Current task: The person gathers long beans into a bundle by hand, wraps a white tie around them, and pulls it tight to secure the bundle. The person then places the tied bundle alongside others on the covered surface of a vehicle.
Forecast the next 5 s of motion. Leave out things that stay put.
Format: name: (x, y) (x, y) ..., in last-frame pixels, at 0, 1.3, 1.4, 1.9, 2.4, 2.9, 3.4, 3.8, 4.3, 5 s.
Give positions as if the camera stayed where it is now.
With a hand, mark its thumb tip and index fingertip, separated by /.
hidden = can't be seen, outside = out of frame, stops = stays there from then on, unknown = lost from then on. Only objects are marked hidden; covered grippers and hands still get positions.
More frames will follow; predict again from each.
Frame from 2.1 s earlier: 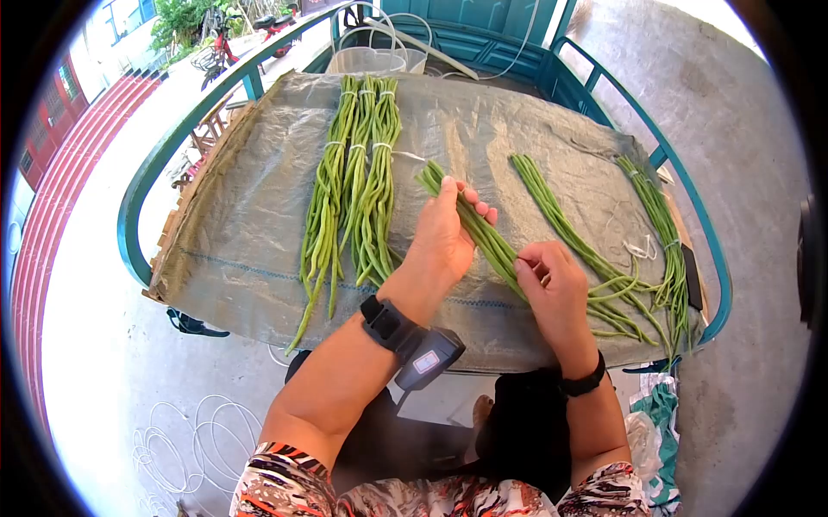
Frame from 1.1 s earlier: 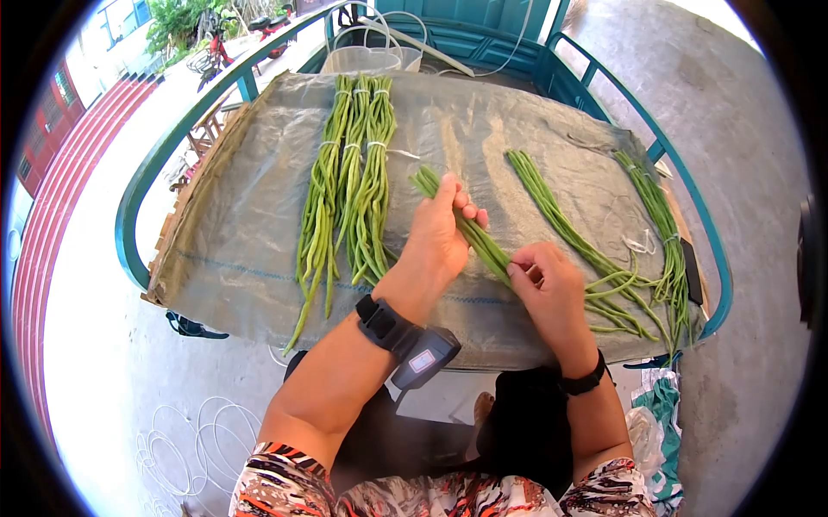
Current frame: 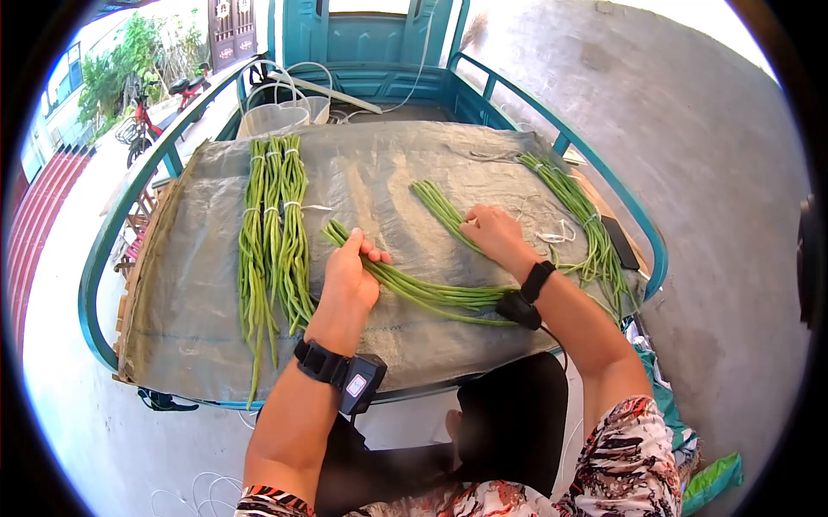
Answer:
bunch of green long beans: (433, 293) (439, 296) (437, 298) (426, 290) (428, 289) (426, 290) (419, 293) (416, 289) (431, 271) (449, 271)
left hand: (355, 229)/(361, 237) (363, 232)/(374, 230) (364, 231)/(374, 228) (363, 223)/(372, 219) (361, 217)/(373, 211) (362, 214)/(371, 217) (369, 220)/(371, 225) (361, 225)/(369, 231) (350, 231)/(361, 237) (339, 235)/(348, 241)
right hand: (469, 226)/(473, 223) (423, 262)/(422, 249) (422, 266)/(421, 253) (423, 272)/(420, 261) (429, 261)/(428, 251) (425, 266)/(425, 254) (420, 274)/(418, 260) (413, 282)/(412, 263) (462, 285)/(456, 259) (568, 262)/(564, 229)

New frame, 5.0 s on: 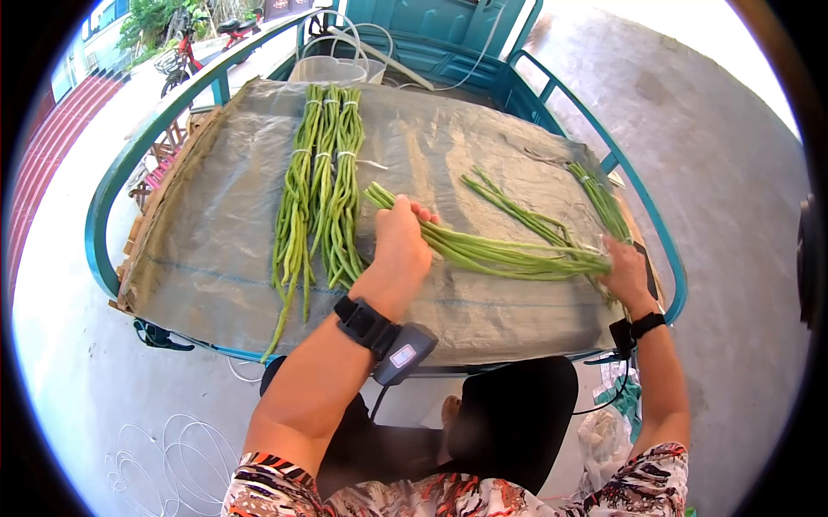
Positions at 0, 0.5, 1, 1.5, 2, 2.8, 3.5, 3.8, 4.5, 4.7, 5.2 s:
bunch of green long beans: (498, 257) (498, 263) (489, 263) (483, 264) (466, 260) (487, 255) (489, 258) (488, 263) (482, 262) (479, 259) (472, 260)
left hand: (400, 195)/(409, 204) (401, 193)/(410, 204) (402, 192)/(414, 202) (404, 184)/(415, 193) (400, 172)/(416, 189) (397, 189)/(412, 199) (394, 193)/(408, 204) (399, 191)/(412, 199) (407, 187)/(416, 194) (412, 183)/(424, 185) (418, 179)/(425, 178)
right hand: (603, 276)/(606, 244) (601, 208)/(590, 211) (568, 215)/(570, 220) (519, 178)/(501, 188) (452, 217)/(458, 223) (558, 262)/(557, 252) (605, 244)/(605, 236) (574, 249)/(571, 236) (514, 206)/(513, 196) (485, 216)/(485, 204) (465, 239)/(464, 224)

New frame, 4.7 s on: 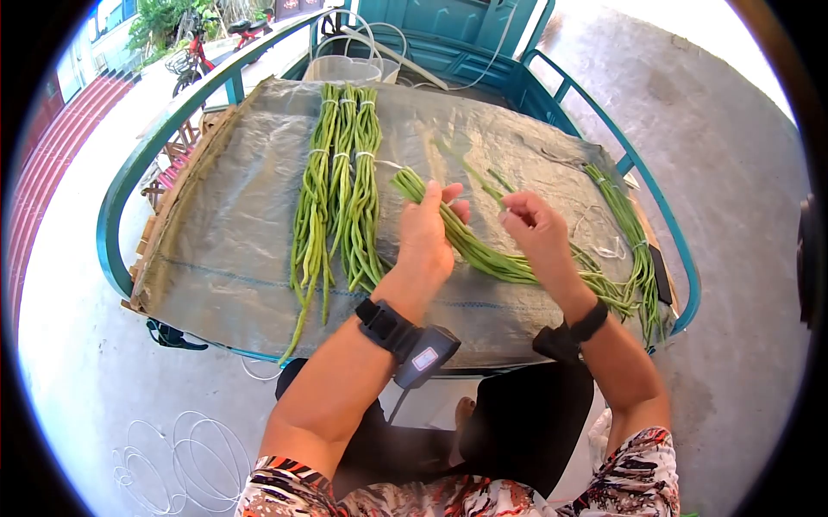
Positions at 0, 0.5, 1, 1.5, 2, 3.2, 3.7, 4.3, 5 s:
left hand: (432, 185)/(443, 187) (439, 182)/(445, 180) (427, 190)/(435, 199) (425, 190)/(431, 200) (430, 186)/(436, 195) (438, 179)/(433, 187) (426, 188)/(437, 195) stops
right hand: (505, 219)/(505, 207) (485, 242)/(484, 227) (527, 250)/(529, 255) (572, 234)/(573, 233) (529, 219)/(530, 215) (463, 218)/(467, 211) (475, 231)/(477, 226) (604, 233)/(607, 237) (522, 215)/(521, 207)

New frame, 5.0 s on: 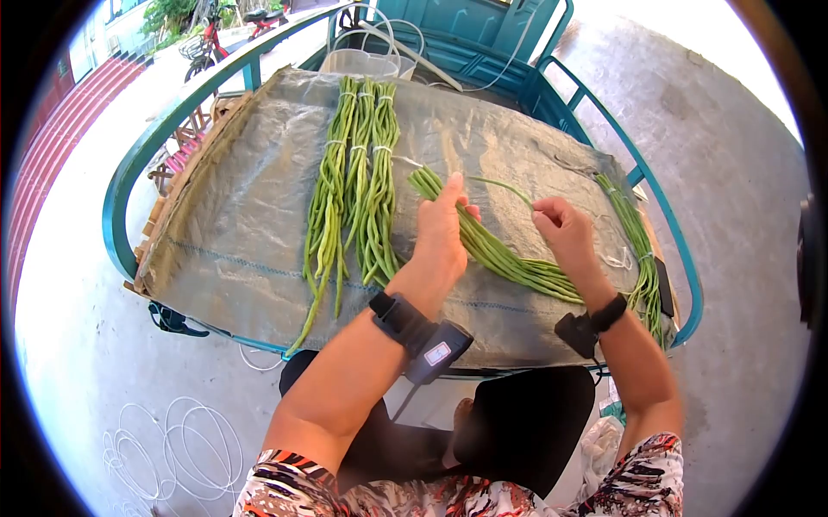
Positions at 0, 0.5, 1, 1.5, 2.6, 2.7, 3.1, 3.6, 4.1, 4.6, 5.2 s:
bunch of green long beans: (515, 268) (495, 263) (493, 263) (504, 261) (530, 277) (529, 278) (541, 279) (528, 276) (523, 280) stops
white plastic tie: (617, 260) (617, 260) (617, 260) (617, 260) (617, 260) (617, 260) (617, 260) (617, 260) (606, 261) (504, 203) (498, 212)
left hand: (454, 175)/(453, 192) (452, 175)/(457, 190) (451, 180)/(451, 190) (451, 176)/(462, 188) (440, 187)/(452, 199) (439, 189)/(451, 200) (441, 190)/(452, 202) (448, 190)/(456, 201) (449, 191)/(461, 202) (465, 178)/(474, 190) (494, 199)/(469, 189)
right hand: (537, 219)/(536, 211) (487, 242)/(488, 229) (486, 246)/(487, 236) (473, 257)/(486, 210) (633, 308)/(634, 299) (649, 311)/(649, 302) (668, 272)/(668, 267) (626, 271)/(625, 270) (624, 260)/(627, 262) (528, 221)/(528, 222) (483, 207)/(477, 212)

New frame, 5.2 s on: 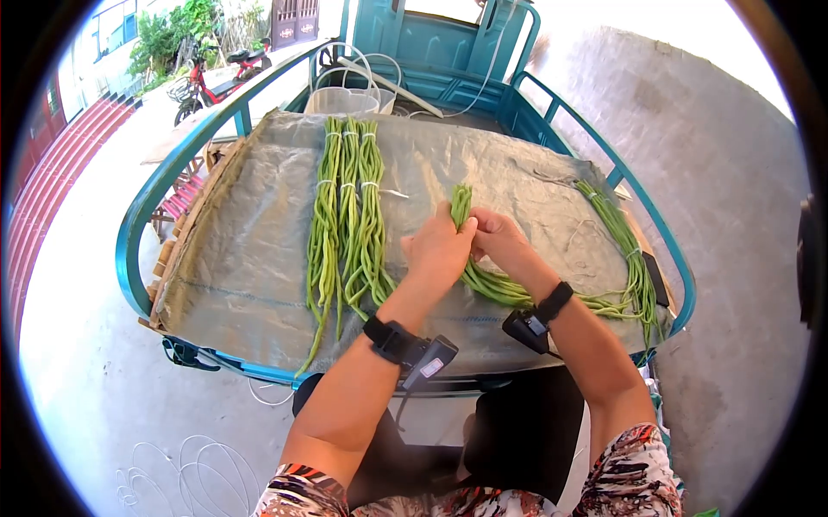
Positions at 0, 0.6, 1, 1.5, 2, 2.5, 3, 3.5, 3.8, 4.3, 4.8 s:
white plastic tie: (478, 231) (472, 241) (456, 231) (456, 229) (450, 231) (454, 216) (459, 217) (464, 225) (464, 221) (459, 227) (448, 233)
left hand: (473, 220)/(451, 214) (466, 222)/(446, 224) (448, 214)/(408, 204) (421, 220)/(416, 216) (441, 218)/(441, 212) (449, 221)/(445, 219) (446, 227)/(445, 218) (451, 233)/(447, 228) (450, 230)/(442, 230) (450, 229)/(444, 222) (446, 222)/(443, 224)
right hand: (464, 229)/(459, 234) (482, 221)/(475, 221) (475, 227)/(470, 222) (475, 233)/(463, 214) (465, 235)/(454, 219) (467, 228)/(461, 217) (468, 229)/(464, 216) (493, 211)/(485, 196) (514, 203)/(503, 191) (473, 222)/(467, 210) (462, 231)/(459, 223)

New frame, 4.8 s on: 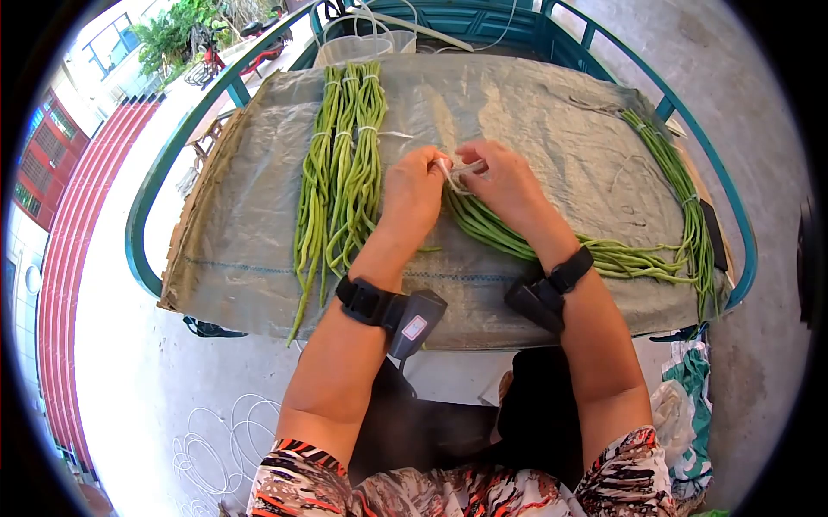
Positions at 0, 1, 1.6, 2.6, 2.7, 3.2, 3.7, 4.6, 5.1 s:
white plastic tie: (453, 174) (454, 168) (432, 154) (435, 151) (435, 152) (405, 152) (406, 143) (445, 173) (446, 173)
left hand: (446, 161)/(445, 164) (444, 149)/(445, 157) (408, 133)/(387, 125) (446, 178)/(440, 167) (446, 180)/(438, 173) (443, 173)/(440, 168) (447, 176)/(447, 162) (442, 185)/(422, 179) (439, 181)/(428, 184)
right hand: (466, 171)/(462, 161) (458, 177)/(455, 176) (456, 181)/(456, 182) (458, 172)/(458, 176) (458, 174)/(458, 178) (458, 174)/(460, 177) (458, 175)/(459, 174) (466, 170)/(467, 171) (468, 171)/(467, 170)

